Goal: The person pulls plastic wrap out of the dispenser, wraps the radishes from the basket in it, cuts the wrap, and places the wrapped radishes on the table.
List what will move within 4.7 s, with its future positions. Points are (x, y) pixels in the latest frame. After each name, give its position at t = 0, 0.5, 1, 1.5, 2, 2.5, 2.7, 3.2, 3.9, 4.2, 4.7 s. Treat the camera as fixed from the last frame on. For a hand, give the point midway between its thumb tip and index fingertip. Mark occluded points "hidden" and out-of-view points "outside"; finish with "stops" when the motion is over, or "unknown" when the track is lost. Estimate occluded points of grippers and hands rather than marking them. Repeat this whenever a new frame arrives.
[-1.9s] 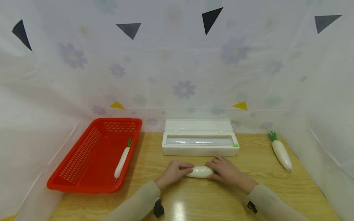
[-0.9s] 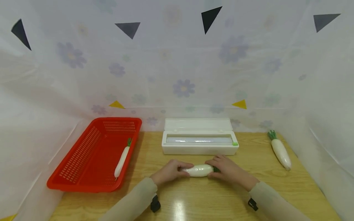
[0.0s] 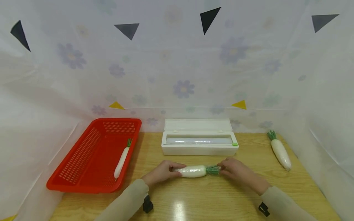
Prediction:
white radish with green top: (196, 171) (196, 171) (197, 171) (196, 171) (196, 171) (197, 172) (198, 173) (198, 173) (199, 182) (198, 183) (197, 186)
left hand: (186, 171) (186, 171) (186, 171) (186, 171) (186, 171) (187, 171) (187, 171) (188, 170) (189, 179) (189, 183) (192, 188)
right hand: (220, 170) (223, 170) (223, 171) (221, 169) (220, 164) (217, 167) (217, 169) (207, 168) (205, 184) (205, 184) (206, 176)

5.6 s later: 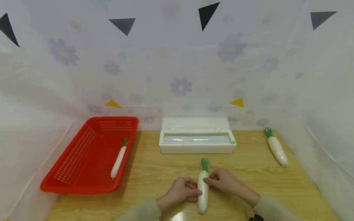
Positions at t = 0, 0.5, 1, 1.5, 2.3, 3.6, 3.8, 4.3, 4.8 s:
white radish with green top: (203, 187) (208, 188) (227, 191) (254, 175) (257, 147) (260, 148) stops
left hand: (202, 191) (205, 191) (193, 181) (178, 171) (175, 172) (173, 157) (171, 149) (168, 141) (168, 141)
right hand: (208, 183) (209, 183) (229, 184) (255, 168) (260, 145) (249, 134) (240, 135) (229, 142) (227, 142)

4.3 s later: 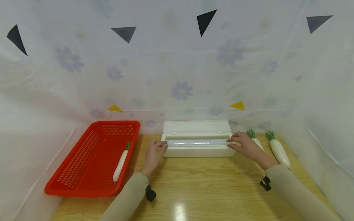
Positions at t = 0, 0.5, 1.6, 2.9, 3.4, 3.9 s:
sheet of clear plastic wrap: (197, 144) (197, 144) (197, 141) (197, 139) (198, 137) (198, 133)
left hand: (169, 144) (169, 144) (169, 138) (169, 137) (169, 136) (167, 129)
right hand: (230, 145) (228, 145) (228, 138) (229, 136) (231, 134) (234, 128)

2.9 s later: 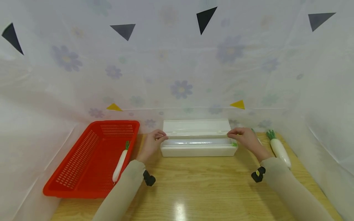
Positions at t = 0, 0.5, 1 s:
left hand: (169, 136) (169, 135) (167, 128)
right hand: (229, 135) (231, 134) (234, 127)

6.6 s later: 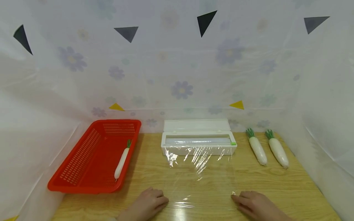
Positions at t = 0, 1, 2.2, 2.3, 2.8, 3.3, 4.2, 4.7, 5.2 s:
white radish with green top: (122, 161) hidden (122, 161) (122, 161) (117, 149) (121, 131) (193, 172) (208, 193) (207, 193)
left hand: (169, 206) (152, 152) (126, 158) (125, 159) (120, 152) (124, 133) (193, 176) (209, 195) (208, 193)

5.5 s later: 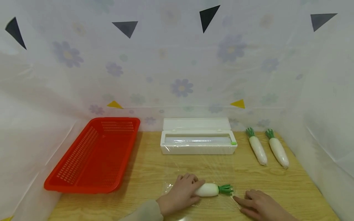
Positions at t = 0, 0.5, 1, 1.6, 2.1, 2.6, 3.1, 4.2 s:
white radish with green top: (206, 190) (205, 187) (204, 186) (202, 184) stops
left hand: (205, 189) (202, 187) (198, 186) (174, 204) (173, 207) (173, 188) (173, 177) (190, 182)
right hand: (238, 205) (238, 205) (239, 203) (236, 214) (236, 206) (238, 189) (234, 180) (218, 186)

